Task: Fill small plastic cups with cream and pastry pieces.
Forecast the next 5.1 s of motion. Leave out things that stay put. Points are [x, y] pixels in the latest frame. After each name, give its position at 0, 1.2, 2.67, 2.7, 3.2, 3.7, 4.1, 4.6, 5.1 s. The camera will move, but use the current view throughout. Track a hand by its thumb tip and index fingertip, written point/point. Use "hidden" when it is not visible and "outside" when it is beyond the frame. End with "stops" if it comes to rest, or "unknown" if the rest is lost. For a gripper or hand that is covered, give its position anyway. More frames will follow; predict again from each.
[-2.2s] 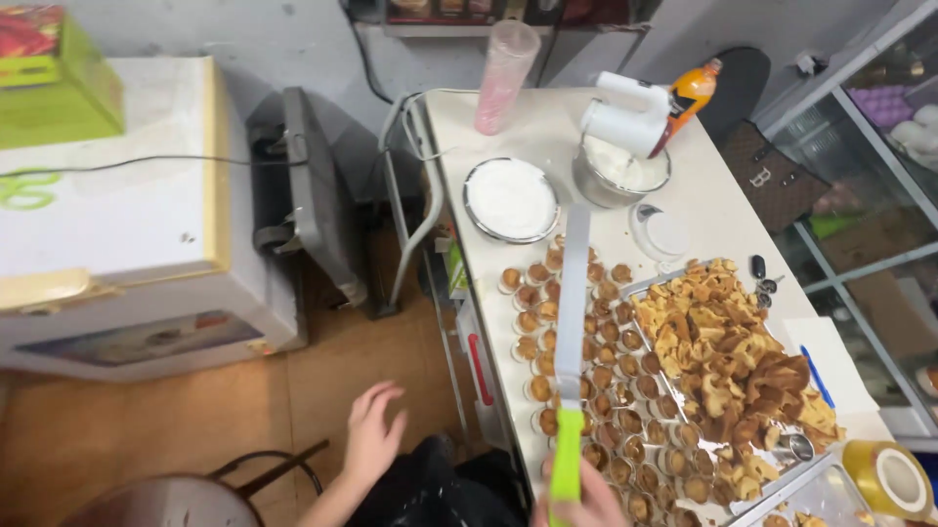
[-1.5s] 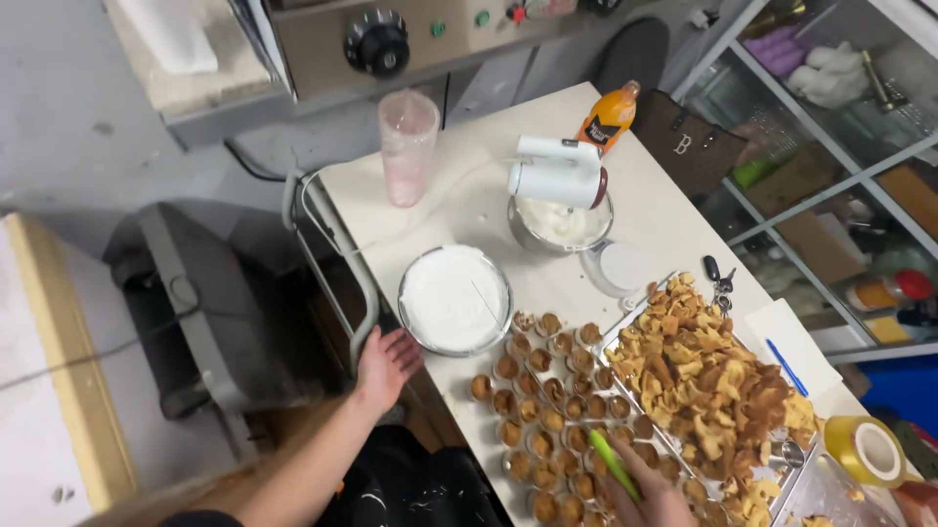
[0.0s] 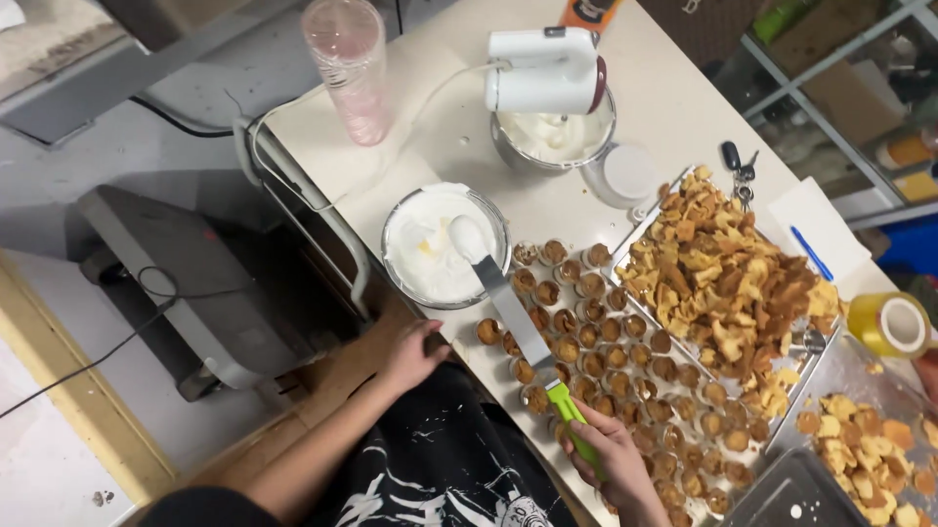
green-handled offset spatula: [528, 340] [557, 387] [577, 316] [576, 315] [565, 333] [574, 346] [541, 364] [541, 355] [520, 367]
small plastic cup of pastry and cream: [488, 332] [463, 332] [523, 226] [523, 225] [511, 212] [526, 260] [504, 265] [436, 247] [427, 262]
left hand: [443, 345]/[437, 326] [485, 346]/[462, 317] [550, 245]/[518, 216] [550, 245]/[518, 214] [529, 236]/[501, 204] [538, 283]/[531, 238] [517, 290]/[508, 247] [449, 271]/[436, 230] [438, 282]/[421, 243]
right hand: [576, 425]/[560, 398] [600, 493]/[601, 451] [610, 412]/[629, 392] [610, 411]/[628, 391] [613, 432]/[624, 421] [591, 456]/[610, 428] [578, 471]/[591, 434] [565, 463]/[563, 423] [550, 462]/[555, 431]

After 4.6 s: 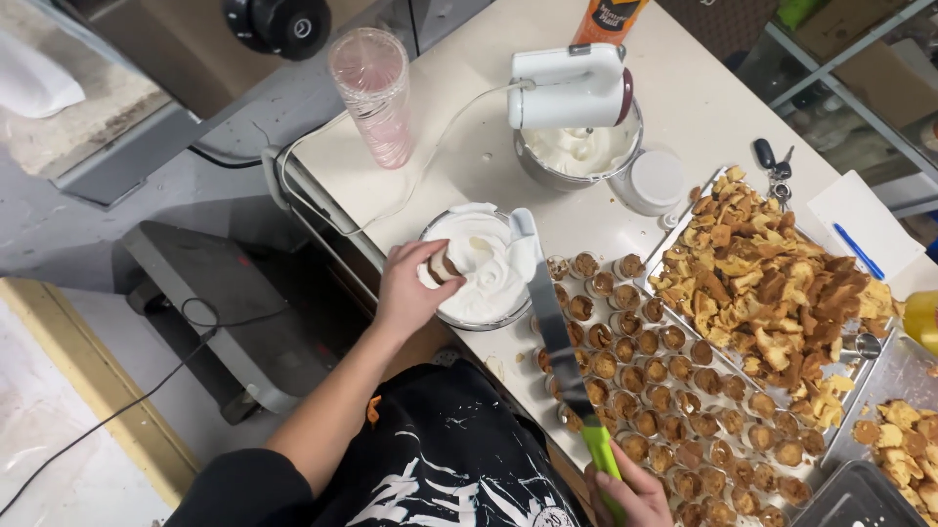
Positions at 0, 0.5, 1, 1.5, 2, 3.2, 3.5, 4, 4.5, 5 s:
green-handled offset spatula: [567, 369] [546, 383] [586, 460] [625, 319] [619, 277] outside outside outside outside outside
round metal pan of whipped cream: [476, 266] [476, 266] [476, 266] [476, 266] [519, 316] outside outside stops
small plastic cup of pastry and cream: [448, 263] [440, 279] [425, 286] [418, 272] [411, 271] outside outside outside outside outside
left hand: [463, 286]/[447, 247] [452, 298]/[434, 261] [440, 304]/[423, 274] [431, 290]/[424, 265] [413, 284]/[419, 265] outside outside outside outside outside
right hand: [599, 483]/[595, 441] [583, 483]/[586, 449] outside [567, 376]/[553, 388] [563, 331]/[545, 335] outside outside outside outside outside

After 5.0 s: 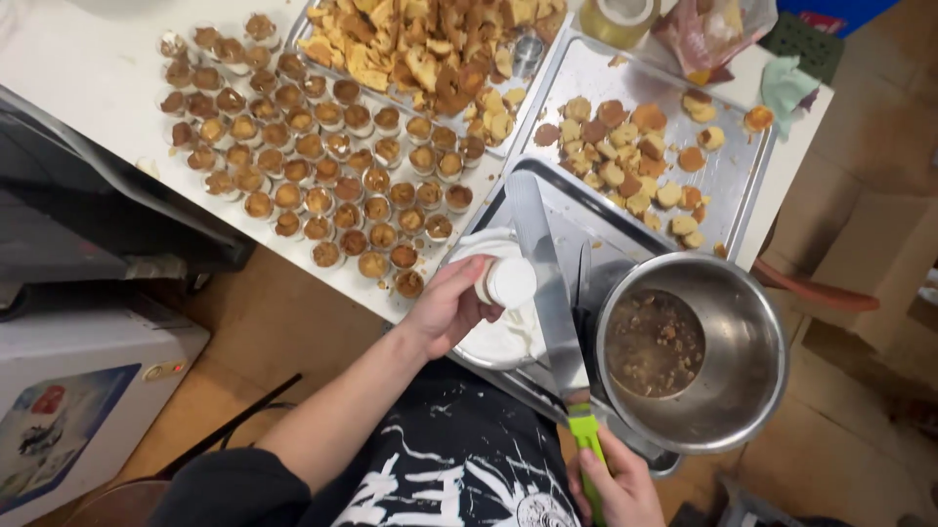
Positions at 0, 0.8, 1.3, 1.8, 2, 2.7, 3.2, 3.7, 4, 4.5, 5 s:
green-handled offset spatula: [564, 351] [577, 339] [584, 336] [603, 316] [585, 320] [548, 314] [551, 339] [531, 340] [556, 319] [506, 360] [512, 319]
small plastic cup of pastry and cream: [506, 283] [519, 265] [515, 261] [526, 266] [519, 264] [512, 249] [509, 246] [472, 192] [491, 222] [498, 232] [482, 211]
left hand: [477, 258]/[505, 262] [501, 282]/[499, 251] [513, 290]/[500, 250] [511, 288]/[514, 248] [494, 275]/[512, 243] [488, 247]/[508, 231] [489, 251]/[501, 233] [459, 211]/[469, 187] [477, 245]/[488, 198] [486, 256]/[495, 209] [478, 236]/[472, 197]
right hand: [586, 452]/[576, 416] [598, 436]/[582, 407] [595, 438]/[577, 411] [621, 426]/[646, 383] [608, 426]/[628, 383] [562, 428]/[582, 386] [555, 423]/[580, 381] [574, 447]/[592, 406] [563, 436]/[588, 392] [535, 459]/[550, 407] [537, 429]/[559, 389]

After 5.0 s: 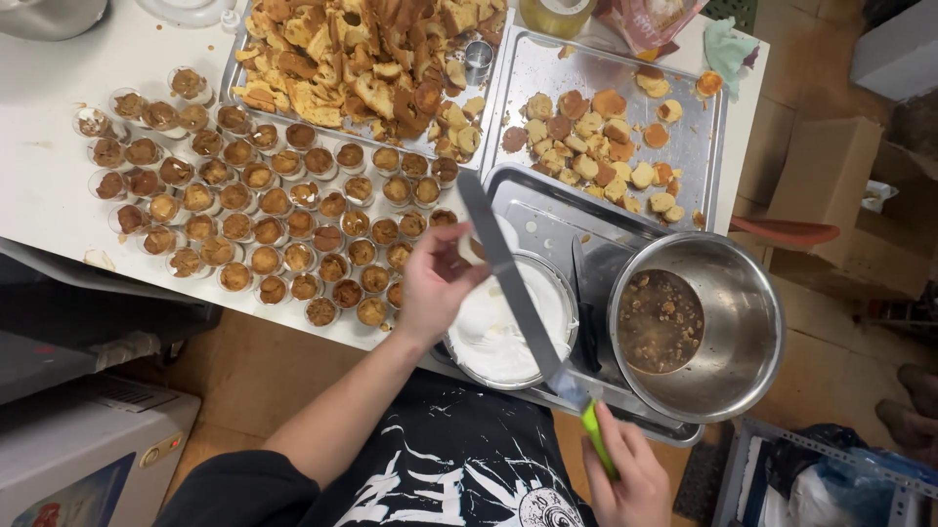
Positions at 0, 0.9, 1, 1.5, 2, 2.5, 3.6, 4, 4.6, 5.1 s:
green-handled offset spatula: [536, 340] [575, 332] [571, 328] [549, 337] [567, 334] [559, 358] [535, 356] [550, 340] [534, 344] [571, 333]
small plastic cup of pastry and cream: [487, 243] [498, 259] [501, 261] [500, 260] [509, 267] [458, 220] [457, 237] [474, 258] [478, 262] [481, 271]
left hand: [488, 270]/[473, 230] [502, 287]/[492, 233] [502, 292]/[496, 236] [500, 288]/[501, 236] [508, 297]/[500, 246] [470, 253]/[446, 214] [471, 267]/[450, 216] [483, 280]/[464, 233] [486, 281]/[469, 240] [496, 293]/[478, 247]
right hand: [587, 446]/[600, 403] [597, 460]/[598, 411] [596, 455]/[604, 404] [591, 458]/[602, 405] [594, 450]/[617, 401] [607, 470]/[620, 422] [599, 467]/[607, 420] [589, 464]/[601, 410] [578, 469]/[586, 410] [596, 482]/[598, 421]

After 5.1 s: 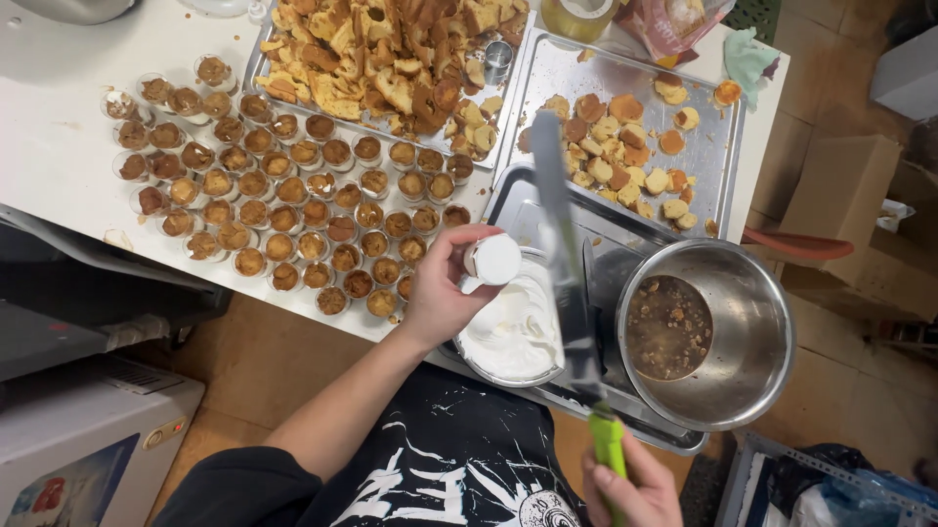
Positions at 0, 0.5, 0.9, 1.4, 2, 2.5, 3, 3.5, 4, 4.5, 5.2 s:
green-handled offset spatula: [577, 329] [551, 375] [564, 413] [620, 447] [577, 400] [563, 371] [576, 362] [580, 350] [589, 349] stops
small plastic cup of pastry and cream: [492, 261] [453, 264] [467, 291] [529, 374] [516, 351] [496, 330] [506, 332] [512, 315] [533, 293] [527, 291] [526, 289]
left hand: [507, 283]/[491, 236] [472, 287]/[450, 242] [485, 313]/[459, 271] [528, 406]/[517, 347] [479, 330]/[511, 327] [483, 291]/[497, 329] [505, 297]/[496, 344] [497, 280]/[517, 314] [515, 313]/[519, 276] [520, 322]/[505, 281] [534, 313]/[503, 280]
right hand: [597, 478]/[601, 419] [593, 464]/[602, 430] [598, 495]/[603, 467] outside/[660, 512] [623, 517]/[609, 463] [606, 496]/[589, 444] [616, 483]/[595, 436] [623, 463]/[604, 420] [620, 465]/[601, 423] [618, 463]/[599, 422] [613, 465]/[594, 420]

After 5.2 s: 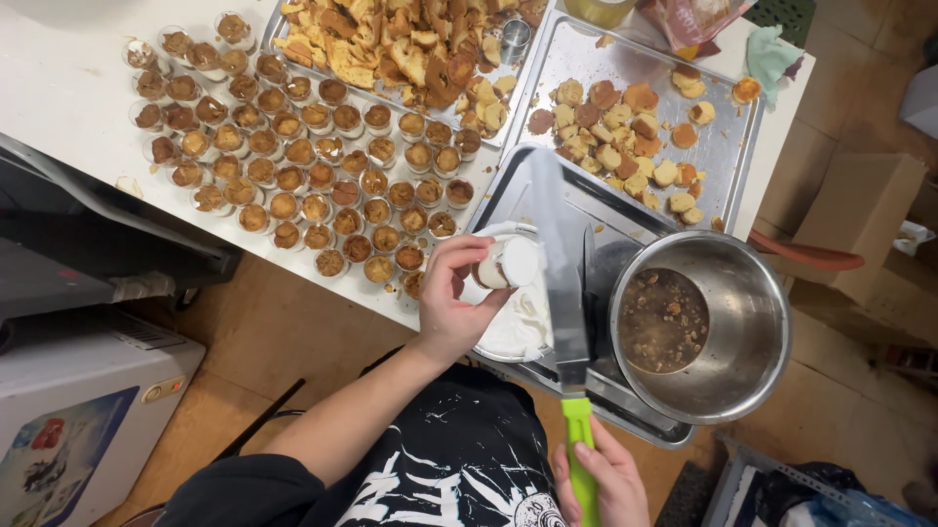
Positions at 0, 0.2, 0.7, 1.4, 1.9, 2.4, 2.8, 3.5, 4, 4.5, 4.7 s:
green-handled offset spatula: [570, 334] [578, 323] [574, 321] [522, 344] [575, 346] [546, 359] [574, 437] [525, 366] [535, 443] [563, 340] [557, 332]
small plastic cup of pastry and cream: [507, 262] [500, 257] [514, 271] [524, 276] [479, 261] [465, 267] [467, 270] [482, 292] [473, 280] [502, 293] [487, 286]
left hand: [514, 287]/[485, 251] [508, 282]/[477, 250] [508, 302]/[501, 248] [516, 303]/[516, 255] [485, 292]/[472, 237] [471, 296]/[457, 244] [474, 299]/[462, 246] [489, 315]/[479, 257] [485, 303]/[471, 244] [479, 314]/[494, 270] [456, 281]/[485, 263]
right hand: [585, 448]/[571, 404] [586, 452]/[574, 405] [597, 442]/[594, 397] [568, 464]/[566, 415] [596, 444]/[616, 408] [577, 443]/[586, 413] [606, 521]/[614, 498] [558, 454]/[573, 422] [583, 524]/[591, 497] [588, 472]/[587, 427] [586, 463]/[582, 416]

